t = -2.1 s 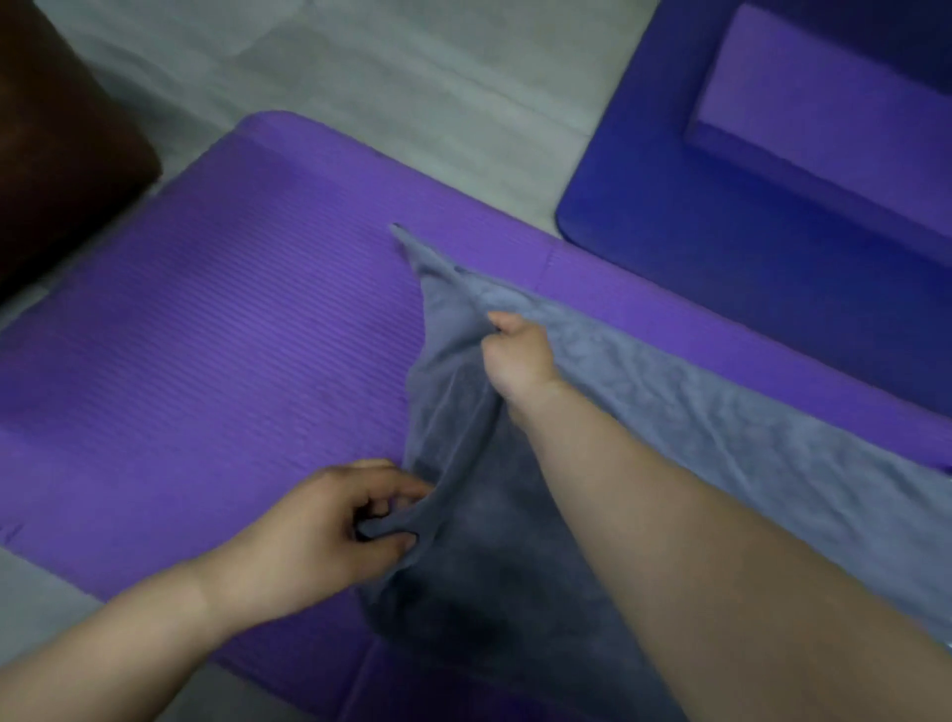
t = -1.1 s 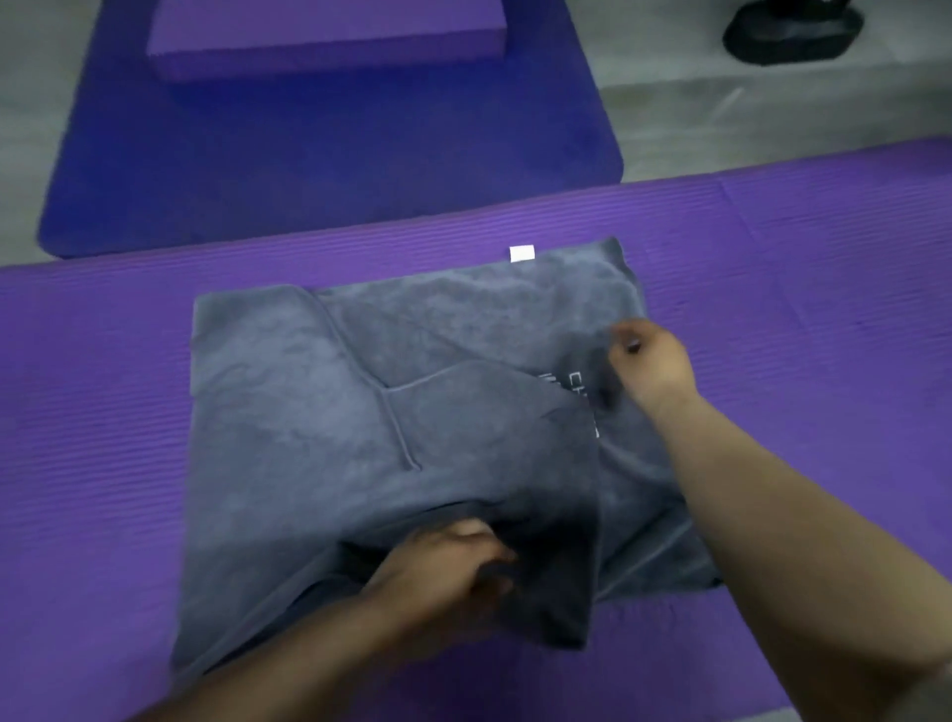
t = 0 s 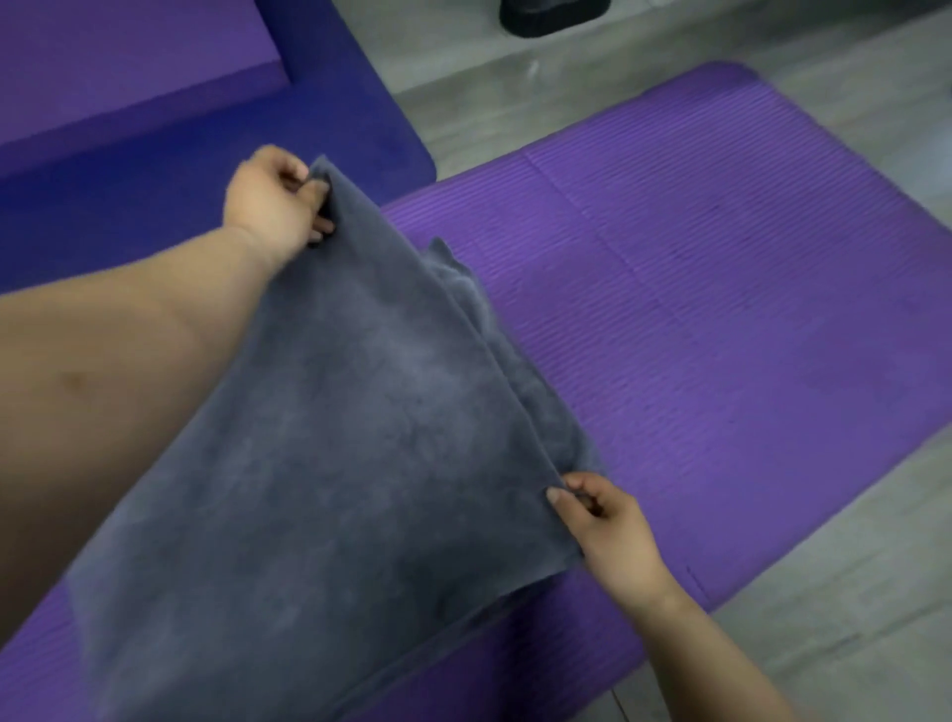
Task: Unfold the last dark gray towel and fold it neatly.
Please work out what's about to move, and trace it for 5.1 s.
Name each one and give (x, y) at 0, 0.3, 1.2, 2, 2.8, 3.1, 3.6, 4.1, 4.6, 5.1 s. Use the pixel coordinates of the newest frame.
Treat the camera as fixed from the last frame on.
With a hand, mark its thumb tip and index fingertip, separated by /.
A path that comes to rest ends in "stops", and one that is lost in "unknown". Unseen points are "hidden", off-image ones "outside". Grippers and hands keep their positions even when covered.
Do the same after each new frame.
dark gray towel: (335, 469) (389, 470) (323, 479) outside outside outside (227, 540) (340, 513) (369, 503) (387, 492)
left hand: (311, 177)/(306, 174) (418, 237)/(397, 194) (276, 695)/(298, 648) outside unknown
right hand: (542, 489)/(539, 498) (596, 470)/(599, 472) (579, 465)/(608, 478) (475, 242)/(443, 211) unknown

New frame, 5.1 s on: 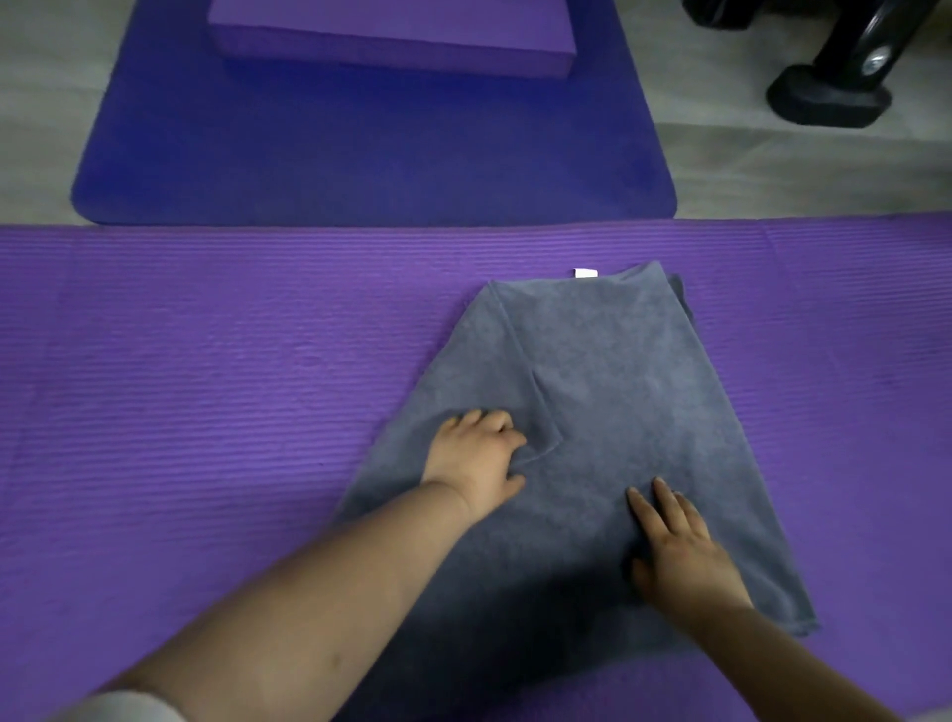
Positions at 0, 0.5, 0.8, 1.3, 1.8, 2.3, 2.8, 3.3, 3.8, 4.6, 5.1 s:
dark gray towel: (573, 484) (513, 467) (507, 470) (527, 432) (430, 490) (420, 472) (418, 486) (403, 481) (396, 500) (406, 490) (460, 485)
left hand: (526, 461)/(526, 416) (243, 323)/(209, 296) (574, 402)/(570, 396) (650, 422)/(639, 367) (434, 423)/(461, 383) (372, 436)/(387, 428) (375, 357)/(388, 306) (327, 375)/(321, 320) (336, 454)/(330, 386) (320, 378)/(295, 336) (470, 334)/(474, 296)
right hand: (617, 536)/(624, 459) (725, 561)/(787, 520) (736, 544)/(763, 533) (674, 569)/(660, 511) (479, 577)/(461, 500) (361, 660)/(369, 611) (322, 672)/(312, 635) (280, 707)/(293, 649) (475, 649)/(510, 625) (321, 680)/(311, 640) (539, 618)/(537, 571)

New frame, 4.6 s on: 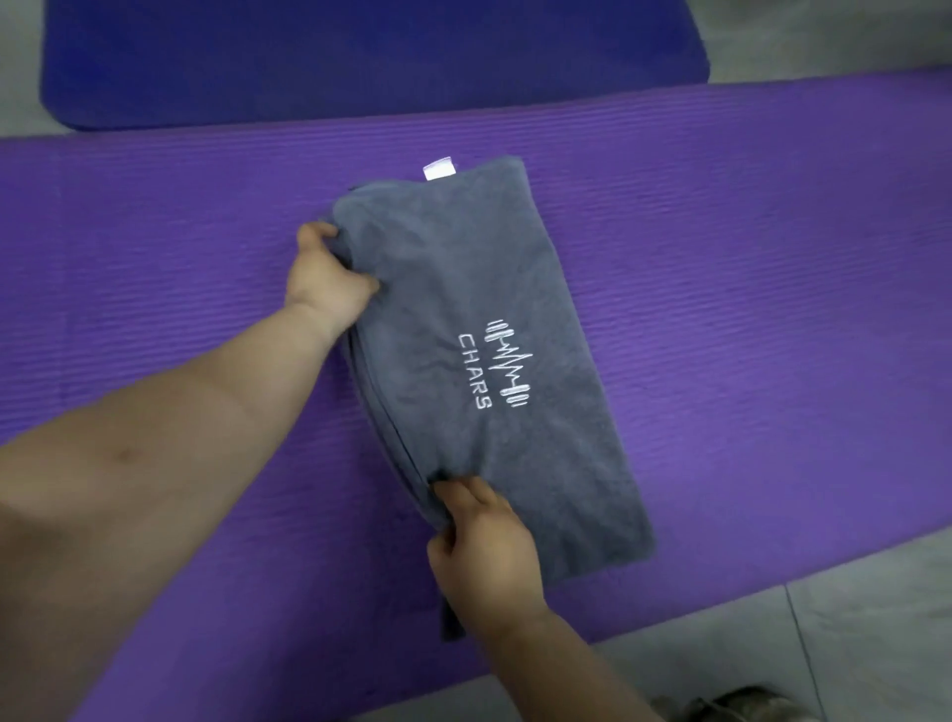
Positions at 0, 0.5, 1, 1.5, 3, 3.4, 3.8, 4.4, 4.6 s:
dark gray towel: (483, 372) (534, 364) (540, 365) (550, 362) (443, 385) (450, 368) (447, 366) (439, 428) (422, 412)
left hand: (374, 273)/(338, 232) (530, 208)/(529, 167) (543, 275)/(535, 197) (559, 382)/(557, 336) (444, 463)/(406, 398) (428, 373)/(389, 323) (333, 433)/(423, 354) (370, 502)/(388, 407) (445, 428)/(374, 356)
right hand: (440, 543)/(416, 516) (627, 474)/(615, 437) (640, 478)/(641, 446) (593, 540)/(607, 511) (418, 461)/(443, 470) (503, 388)/(534, 373) (474, 494)/(466, 394) (477, 390)/(483, 402) (475, 356)/(484, 373)

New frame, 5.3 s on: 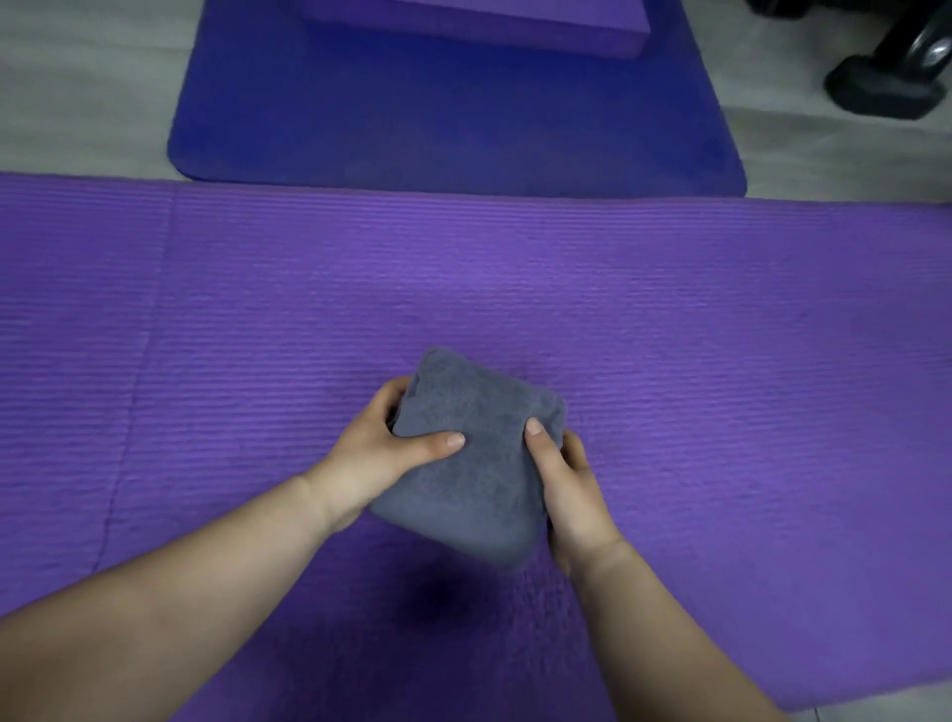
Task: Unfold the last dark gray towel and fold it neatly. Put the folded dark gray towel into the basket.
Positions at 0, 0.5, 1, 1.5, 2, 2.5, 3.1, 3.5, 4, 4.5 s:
dark gray towel: (472, 457) (450, 280) hidden hidden hidden hidden outside outside outside outside
left hand: (460, 452)/(444, 391) (421, 268)/(414, 256) unknown
right hand: (510, 423)/(513, 424) (498, 178)/(529, 174) unknown

